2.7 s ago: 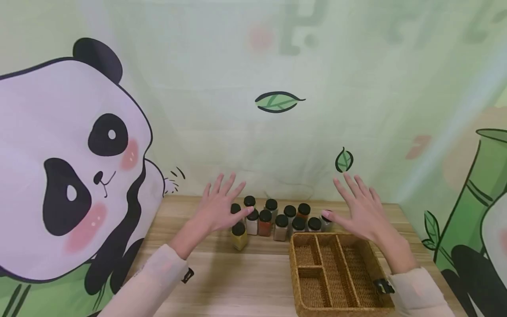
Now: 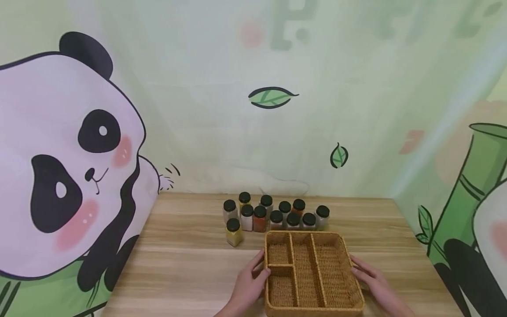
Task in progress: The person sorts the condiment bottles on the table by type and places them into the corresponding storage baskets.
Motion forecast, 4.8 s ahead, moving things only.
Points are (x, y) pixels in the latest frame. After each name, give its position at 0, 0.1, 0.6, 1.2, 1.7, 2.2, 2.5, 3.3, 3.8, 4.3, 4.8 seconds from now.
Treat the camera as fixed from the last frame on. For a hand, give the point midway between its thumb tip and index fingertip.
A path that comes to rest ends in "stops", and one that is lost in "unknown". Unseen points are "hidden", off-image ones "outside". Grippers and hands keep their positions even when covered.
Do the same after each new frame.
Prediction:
woven divided basket: (312, 272) (305, 272) (281, 268) stops
left hand: (264, 249) (258, 249) (238, 242) stops
right hand: (341, 252) (333, 252) (314, 251) (313, 251) (312, 251) (312, 251) (312, 251) (312, 251) (323, 220) (315, 202) (313, 206)

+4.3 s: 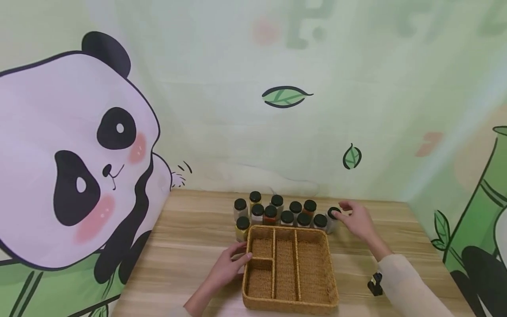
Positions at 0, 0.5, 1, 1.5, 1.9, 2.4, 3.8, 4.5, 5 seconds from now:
black-capped jar of pale gray seasoning: (332, 219) (332, 219) (332, 219) (332, 219) (332, 219) (339, 213) (319, 238) (313, 241) (310, 242)
right hand: (326, 204) (324, 207) (322, 208) (323, 209) (324, 210) (331, 203) (313, 229) (308, 229) (305, 229)

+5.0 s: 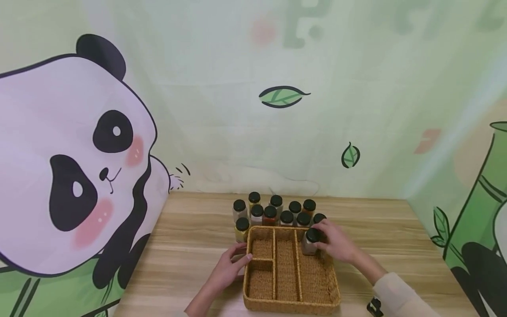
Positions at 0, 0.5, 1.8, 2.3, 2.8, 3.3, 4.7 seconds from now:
black-capped jar of grayish seasoning: (318, 219) (318, 219) (318, 219) (319, 221) (321, 221) (321, 221) (347, 213)
right hand: (305, 229) (304, 229) (316, 210) (310, 214) (311, 213) (311, 213) (338, 200)

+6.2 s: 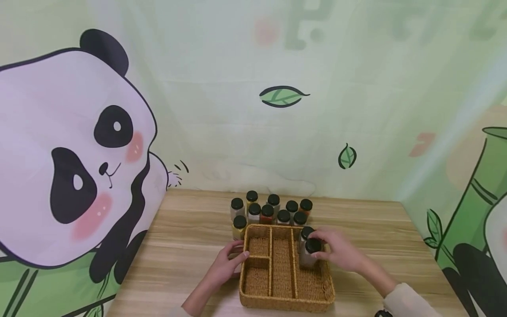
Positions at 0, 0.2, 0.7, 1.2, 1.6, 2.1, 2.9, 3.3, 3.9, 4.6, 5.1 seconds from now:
black-capped jar of orange-red spice: (305, 208) (305, 208) (305, 208) (305, 208) (305, 208) (305, 208) (305, 208) (306, 207) (306, 208) (314, 205) (313, 196)
right hand: (302, 240) (300, 242) (298, 242) (299, 243) (303, 240) (307, 216) (300, 199) (298, 198) (298, 199) (308, 194) (306, 185)

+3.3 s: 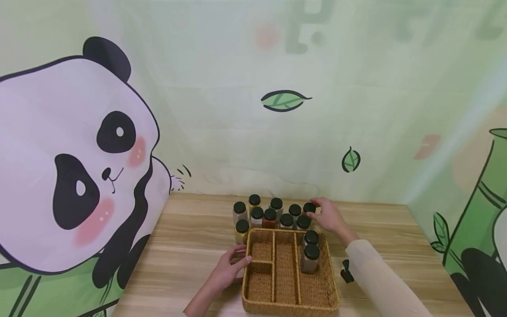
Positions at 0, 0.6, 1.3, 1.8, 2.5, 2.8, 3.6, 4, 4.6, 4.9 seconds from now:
black-capped jar of orange-red spice: (309, 211) (309, 212) (318, 209) (316, 200) (275, 221) (265, 232) (262, 239) stops
right hand: (302, 202) (301, 202) (311, 198) (309, 188) (270, 207) (261, 219) (256, 227) (256, 229) (261, 224) (277, 214)

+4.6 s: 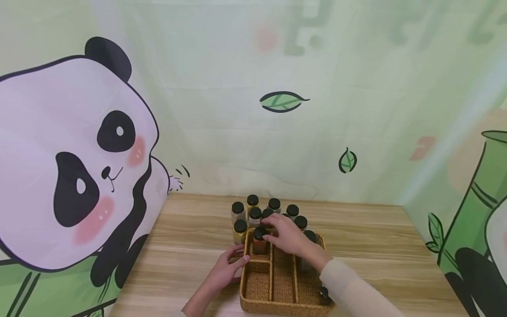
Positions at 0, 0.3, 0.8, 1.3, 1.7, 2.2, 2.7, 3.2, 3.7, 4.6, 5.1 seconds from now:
black-capped jar of whitish seasoning: (300, 223) (300, 223) (300, 223) (300, 223) (300, 223) (300, 223) (304, 219) (319, 209) (319, 211) (315, 217) (316, 246)
right hand: (259, 224) (275, 214) (293, 210) (291, 215) (291, 217) (292, 219) (297, 210) (314, 198) (314, 199) (310, 206) (309, 233)

